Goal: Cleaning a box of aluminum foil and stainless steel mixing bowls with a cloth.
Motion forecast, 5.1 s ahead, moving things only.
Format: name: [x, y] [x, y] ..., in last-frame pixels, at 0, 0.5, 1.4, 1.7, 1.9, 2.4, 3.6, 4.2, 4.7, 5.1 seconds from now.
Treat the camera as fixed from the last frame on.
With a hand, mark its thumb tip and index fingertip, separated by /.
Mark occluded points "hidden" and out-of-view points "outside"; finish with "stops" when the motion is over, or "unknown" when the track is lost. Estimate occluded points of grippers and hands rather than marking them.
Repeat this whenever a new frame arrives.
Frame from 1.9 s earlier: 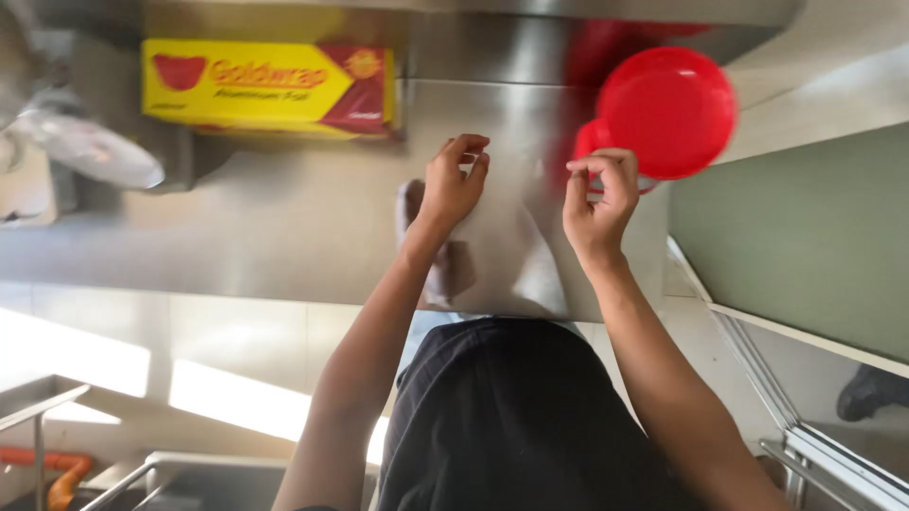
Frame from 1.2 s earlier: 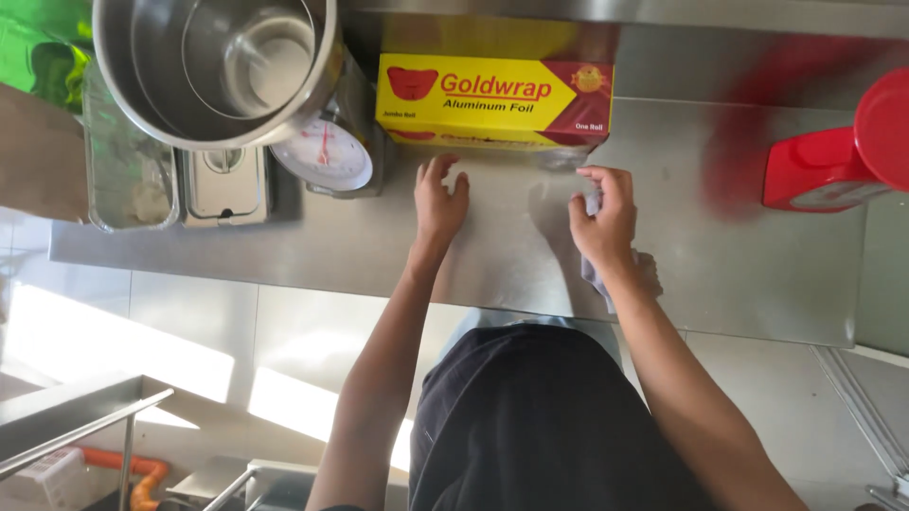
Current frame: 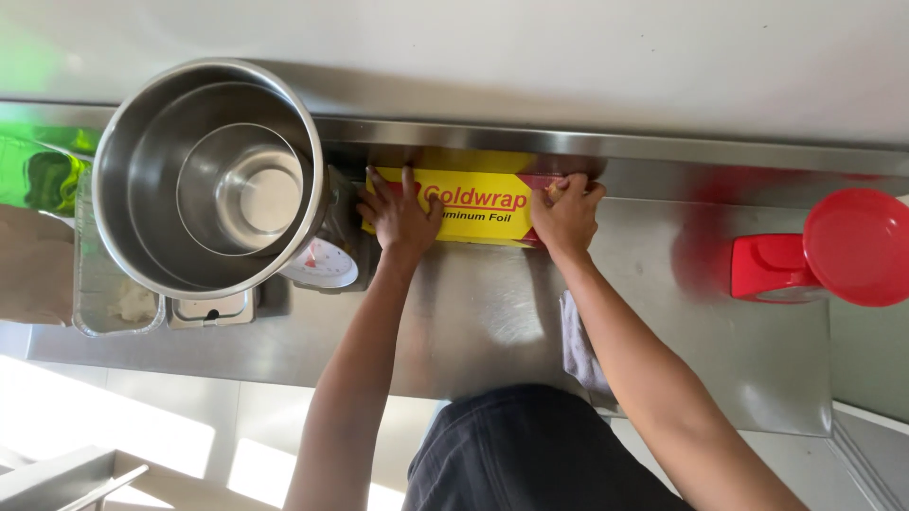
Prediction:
yellow Goldwrap aluminum foil box: [476, 206] [489, 230] [517, 299] [545, 315] stops
grey cleaning cloth: [582, 341] [582, 341] [582, 341] [592, 373] [594, 379] [700, 400] [632, 438] [463, 419] [527, 381] [569, 306]
left hand: [434, 198]/[404, 167] [444, 221]/[413, 188] [486, 306]/[495, 293] [551, 348]/[561, 346] [576, 375]/[595, 345] [651, 358]/[655, 338] [580, 415]/[573, 397] [428, 400]/[421, 382] [474, 379]/[476, 336] [482, 259]/[474, 242]
right hand: [542, 192]/[565, 184] [562, 200]/[580, 198] [625, 279]/[628, 280] [599, 347]/[617, 318] [599, 357]/[605, 340] [714, 388]/[719, 391] [659, 389]/[662, 384] [534, 398]/[508, 399] [614, 351]/[590, 330] [615, 266]/[630, 239]

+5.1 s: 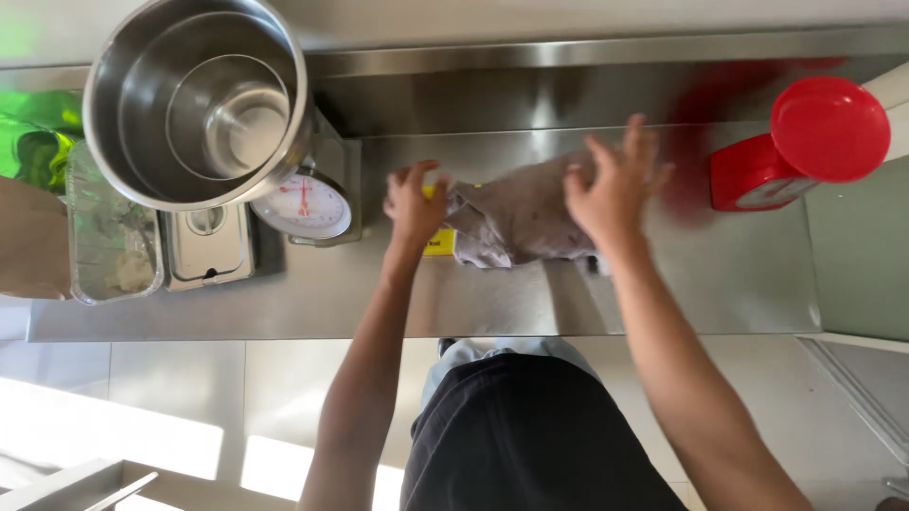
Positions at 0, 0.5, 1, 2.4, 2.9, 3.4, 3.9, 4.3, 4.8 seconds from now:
yellow Goldwrap aluminum foil box: [525, 217] [515, 205] [526, 198] [511, 220] [526, 210] stops
grey cleaning cloth: [528, 213] [534, 211] [511, 204] [536, 217] [495, 214] [521, 213] [508, 227] [541, 228] [531, 220]
left hand: [444, 182]/[433, 165] [416, 180]/[418, 166] [429, 171]/[435, 160] [432, 187]/[431, 175] [425, 181]/[429, 173] [409, 183]/[428, 182] [501, 223]/[499, 206] [590, 216]/[588, 179] [541, 201]/[494, 160]
right hand: [574, 170]/[588, 141] [520, 194]/[542, 146] [460, 190]/[485, 147] [552, 179]/[590, 149] [466, 196]/[466, 158] [508, 186]/[526, 156] [520, 200]/[531, 163] [598, 190]/[612, 159] [557, 204]/[587, 174]

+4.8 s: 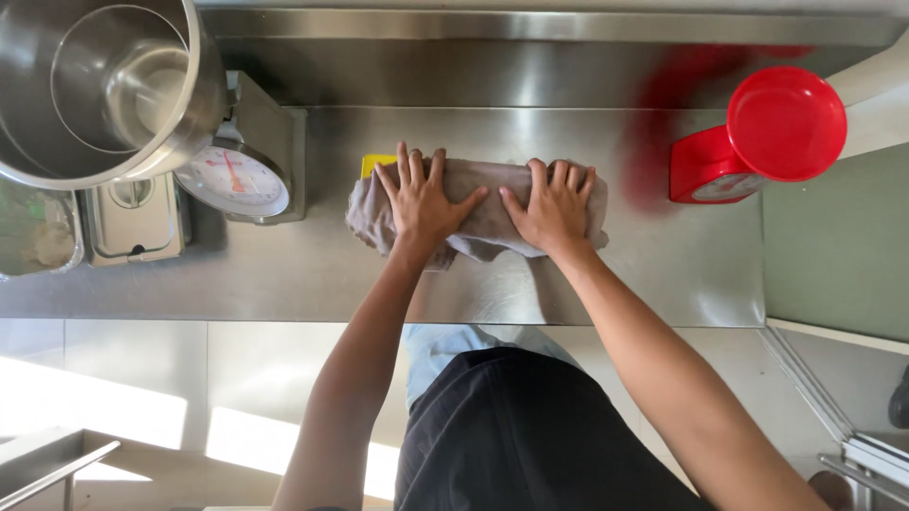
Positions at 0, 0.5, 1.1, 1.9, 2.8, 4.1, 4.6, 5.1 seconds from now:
yellow Goldwrap aluminum foil box: [479, 196] [479, 196] [479, 196] [479, 196] [479, 196] [500, 222] stops
grey cleaning cloth: [477, 210] [474, 206] [498, 213] [472, 214] [437, 207] [602, 216] [620, 208] [630, 163]
left hand: [485, 191]/[438, 147] [466, 152]/[446, 160] [520, 212]/[510, 190] [411, 152]/[396, 169] [398, 179]/[386, 144] [428, 219]/[382, 179] [430, 233]/[396, 197] [425, 195]/[389, 197]
right hand: [504, 194]/[535, 164] [506, 166]/[521, 172] [540, 173]/[550, 189] [453, 215]/[486, 158] [421, 187]/[438, 148] [622, 196]/[630, 171] [600, 216]/[619, 195] [621, 175]/[635, 172]

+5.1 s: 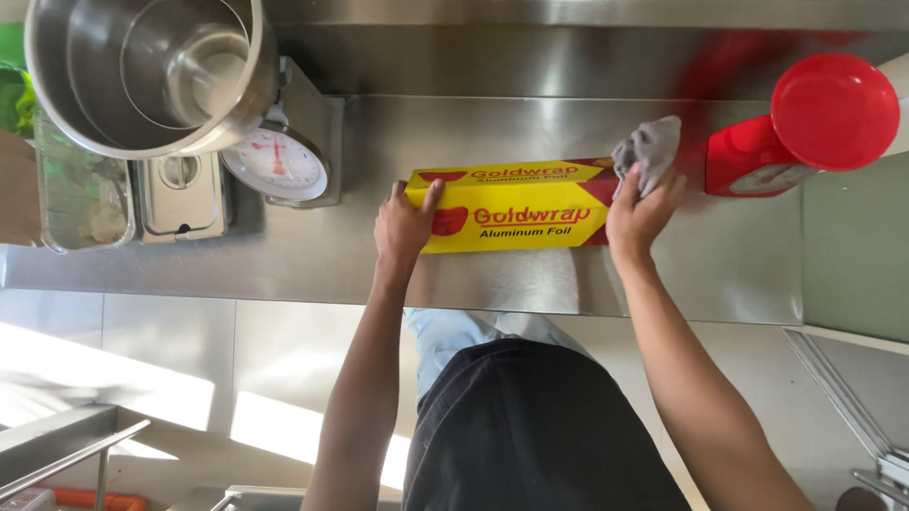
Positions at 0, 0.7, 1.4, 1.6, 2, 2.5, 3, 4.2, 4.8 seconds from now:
yellow Goldwrap aluminum foil box: [521, 207] [520, 184] [520, 187] [507, 180] [521, 188] [516, 175] [514, 185] [544, 193] [548, 203]
grey cleaning cloth: [648, 153] [589, 152] [592, 158] [569, 164] [454, 205] [469, 195] [471, 198] [634, 142] [660, 180]
left hand: [441, 183]/[406, 185] [411, 161]/[411, 172] [404, 165]/[415, 174] [389, 161]/[418, 163] [397, 166]/[432, 175] [405, 178]/[428, 183] [440, 154]/[438, 142] [523, 187]/[508, 161] [445, 199]/[447, 193]
right hand: [638, 165]/[652, 163] [567, 150]/[590, 140] [563, 156]/[598, 120] [523, 160]/[562, 122] [401, 220]/[418, 179] [432, 195]/[472, 168] [495, 191]/[498, 170] [643, 109]/[661, 114] [684, 158]/[674, 153]

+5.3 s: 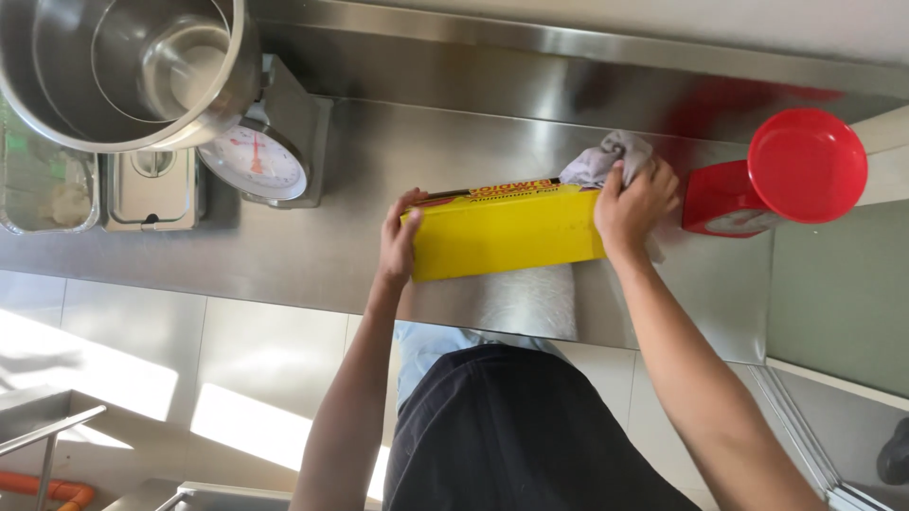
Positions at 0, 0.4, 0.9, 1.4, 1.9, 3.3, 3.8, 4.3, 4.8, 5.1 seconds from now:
yellow Goldwrap aluminum foil box: [518, 229] [523, 212] [517, 206] [508, 208] [519, 208] [495, 180] [499, 193] [508, 202] stops
grey cleaning cloth: [614, 165] [439, 211] [548, 179] [580, 174] [437, 206] [407, 234] [530, 253] [547, 251] [559, 264] [557, 266]
left hand: [410, 206]/[419, 194] [408, 191]/[417, 191] [399, 185]/[416, 192] [395, 183]/[408, 191] [394, 186]/[410, 191] [349, 194]/[356, 185] [414, 203]/[410, 180] [424, 208]/[417, 186] [426, 239]/[385, 190] [442, 251]/[385, 196]
right hand: [617, 164]/[636, 162] [427, 218]/[443, 179] [529, 194]/[545, 187] [576, 194]/[584, 190] [433, 225]/[433, 214] [438, 225]/[435, 211] [565, 269]/[575, 241] [565, 217]/[591, 193] [576, 238]/[601, 172] [574, 233]/[607, 174]

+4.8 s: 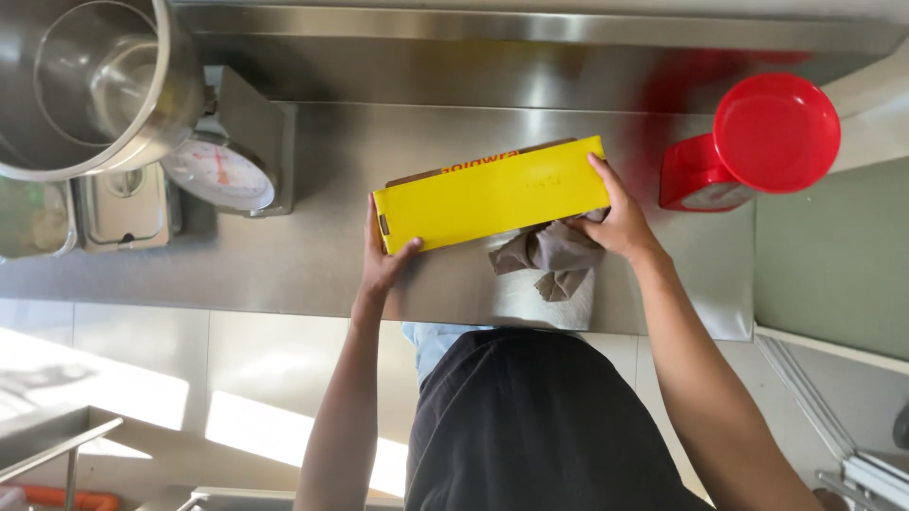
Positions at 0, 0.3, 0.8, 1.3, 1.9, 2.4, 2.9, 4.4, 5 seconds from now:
yellow Goldwrap aluminum foil box: [491, 196] [491, 198] [491, 191] [492, 174] [467, 200] [476, 191] [478, 198] [501, 195] [490, 197]
grey cleaning cloth: [551, 253] [550, 255] [542, 228] [532, 232] [500, 192] [482, 185] [479, 202] [444, 201] [497, 193]
left hand: [417, 239]/[372, 194] [433, 249]/[373, 200] [395, 186]/[374, 190] [393, 172]/[382, 175] [367, 154]/[368, 160] [365, 151]/[373, 155] [368, 156]/[376, 159] [388, 209]/[392, 175] [371, 182]/[379, 163]
right hand: [566, 225]/[586, 157] [564, 220]/[591, 159] [555, 169]/[602, 130] [560, 201]/[570, 187] [524, 167]/[519, 138] [427, 157]/[431, 141] [432, 167]/[436, 165] [413, 192]/[423, 158] [485, 187]/[504, 154]

